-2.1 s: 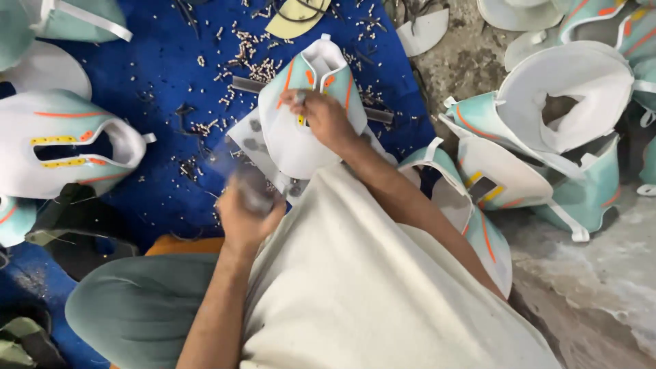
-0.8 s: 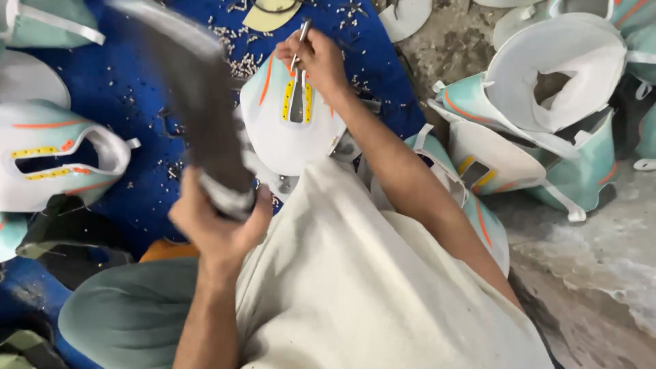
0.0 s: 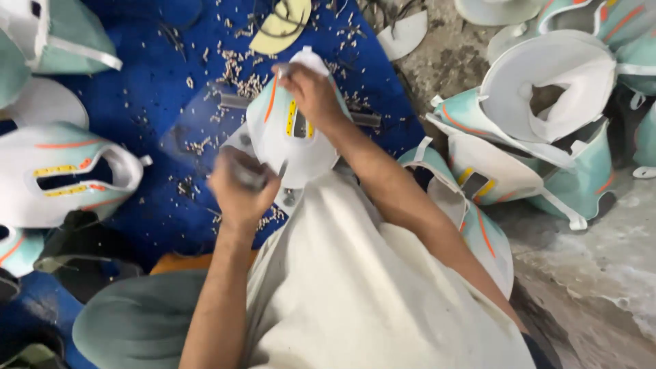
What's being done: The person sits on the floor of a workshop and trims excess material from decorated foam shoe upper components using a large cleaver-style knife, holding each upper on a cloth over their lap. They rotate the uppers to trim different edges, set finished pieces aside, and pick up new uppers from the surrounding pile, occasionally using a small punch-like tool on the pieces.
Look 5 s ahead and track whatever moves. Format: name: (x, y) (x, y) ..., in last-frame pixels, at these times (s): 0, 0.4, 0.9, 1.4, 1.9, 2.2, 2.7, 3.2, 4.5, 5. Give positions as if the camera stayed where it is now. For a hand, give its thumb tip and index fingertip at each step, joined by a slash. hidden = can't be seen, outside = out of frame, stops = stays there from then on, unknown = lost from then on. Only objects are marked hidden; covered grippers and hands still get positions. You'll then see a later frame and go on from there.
flat metal cleaver-style bar with wrapped handle: (226, 154) (230, 233) (233, 259) (233, 259) (233, 259) (233, 259) (233, 259) (233, 259) (255, 217) (255, 209)
small metal hole punch: (282, 74) (371, 79) (432, 80) (570, 83) (360, 136) (369, 21) hidden hidden (352, 126) (355, 130)
white and mint shoe upper with orange stripes: (297, 121) (297, 121) (318, 90) hidden hidden hidden hidden hidden hidden hidden
white and mint shoe upper with orange stripes: (548, 90) (548, 90) (548, 90) (494, 70) (292, 160) (311, 21) (302, 121) (302, 123) (295, 117) (295, 117)
left hand: (273, 170)/(250, 161) (235, 260)/(201, 255) (279, 74)/(259, 60) (227, 154)/(206, 136) (258, 160)/(254, 148) (269, 48)/(288, 16) (282, 177)/(304, 146) (288, 186)/(303, 157) (256, 228)/(269, 230) (254, 221)/(277, 235)
right hand: (285, 78)/(285, 73) (377, 69)/(366, 63) (510, 61)/(512, 24) (569, 78)/(567, 62) (335, 160)/(329, 125) (342, 42)/(339, 1) (344, 162)/(329, 136) (343, 169)/(336, 142) (346, 121)/(339, 120) (351, 123)/(344, 123)

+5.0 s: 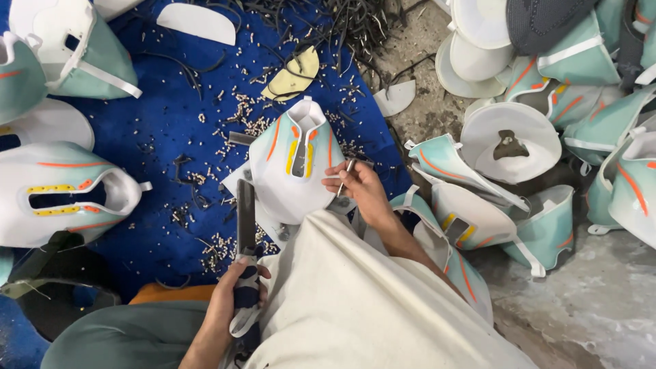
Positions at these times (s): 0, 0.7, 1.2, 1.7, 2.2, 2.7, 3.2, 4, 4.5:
flat metal cleaver-style bar with wrapped handle: (246, 246) (242, 247) (246, 246) (254, 233) (285, 203) (286, 210) (282, 214) (233, 195) (281, 187)
small metal hole punch: (345, 177) (346, 170) (304, 158) (298, 160) (303, 161) (308, 163) (312, 164) (300, 133) (327, 128)
left hand: (243, 259)/(264, 274) (240, 260)/(261, 262) (246, 267)/(259, 266) (263, 273)/(239, 255) (278, 247)/(255, 238) (278, 257)/(254, 244) (280, 263)/(257, 252) (264, 255)/(231, 243) (286, 235)/(268, 224)
right hand: (343, 171)/(337, 170) (345, 162)/(339, 160) (299, 157)/(297, 155) (297, 162)/(294, 157) (299, 172)/(294, 157) (301, 177)/(293, 163) (311, 163)/(306, 171) (293, 140)/(287, 137) (327, 122)/(321, 127)

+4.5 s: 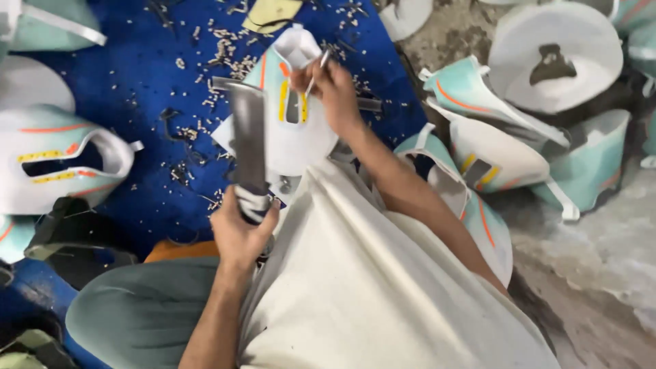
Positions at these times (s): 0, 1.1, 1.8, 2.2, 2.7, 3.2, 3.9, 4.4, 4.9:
flat metal cleaver-style bar with wrapped handle: (250, 154) (211, 193) (253, 148) (205, 132) (256, 157) (245, 212) (245, 203) (128, 306) (148, 164)
small metal hole punch: (317, 74) (291, 79) (290, 84) (310, 52) (315, 70) (318, 99) (277, 99) (270, 116) (276, 82)
left hand: (277, 202)/(256, 192) (270, 189)/(252, 188) (273, 181)/(258, 181) (261, 191)/(230, 168) (273, 204)/(248, 197) (256, 226)/(265, 240) (259, 225)/(263, 232) (237, 251)/(218, 236) (235, 229)/(201, 220)
right hand: (316, 66)/(309, 74) (284, 82)/(282, 77) (282, 88)/(281, 76) (303, 45)/(301, 51) (309, 63)/(306, 69) (315, 91)/(309, 98) (267, 106)/(265, 106) (264, 123)/(256, 113) (265, 82)/(267, 87)

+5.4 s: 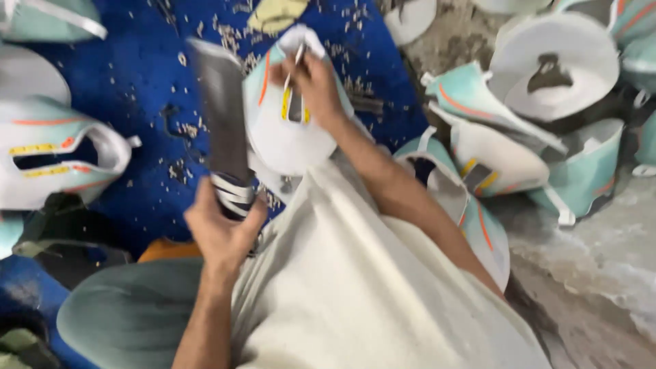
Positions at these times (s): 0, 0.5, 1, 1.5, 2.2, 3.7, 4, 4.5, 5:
flat metal cleaver-style bar with wrapped handle: (226, 133) (249, 131) (250, 134) (259, 132) (229, 175) (230, 229) stops
small metal hole punch: (294, 65) (299, 61) (303, 56) (305, 59) (310, 68) (352, 137) (359, 141) hidden hidden
white and mint shoe upper with orange stripes: (480, 100) (480, 100) (480, 100) (480, 100) (480, 100) (279, 123) (282, 159) (313, 49) (299, 115)
left hand: (262, 192)/(237, 179) (270, 187)/(244, 179) (267, 184)/(245, 171) (278, 176)/(251, 166) (250, 224)/(220, 221) (243, 146)/(242, 133) (260, 166)/(251, 142) (263, 73)/(285, 51) (289, 196)/(298, 164)
right hand: (288, 62)/(284, 64) (294, 57)/(287, 57) (297, 50)/(291, 53) (297, 53)/(292, 58) (307, 58)/(301, 67) (336, 150)/(331, 133) (339, 161)/(344, 122) (352, 49)/(347, 24) (337, 143)/(332, 120)

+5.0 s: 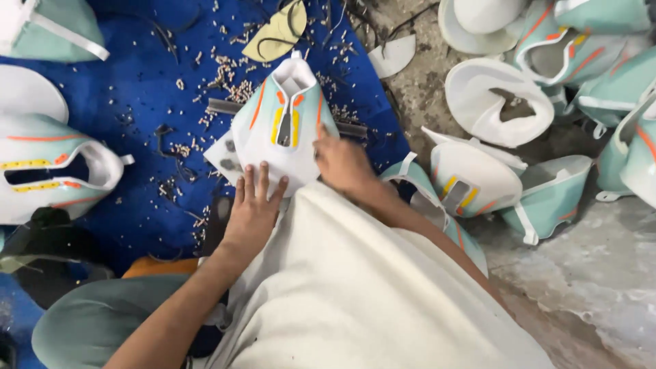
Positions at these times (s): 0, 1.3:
flat metal cleaver-style bar with wrapped handle: (215, 231) (246, 166)
white and mint shoe upper with orange stripes: (284, 128) (290, 114)
left hand: (275, 209)/(284, 177) (263, 221)/(241, 211)
right hand: (322, 156)/(317, 134) (300, 106)/(296, 113)

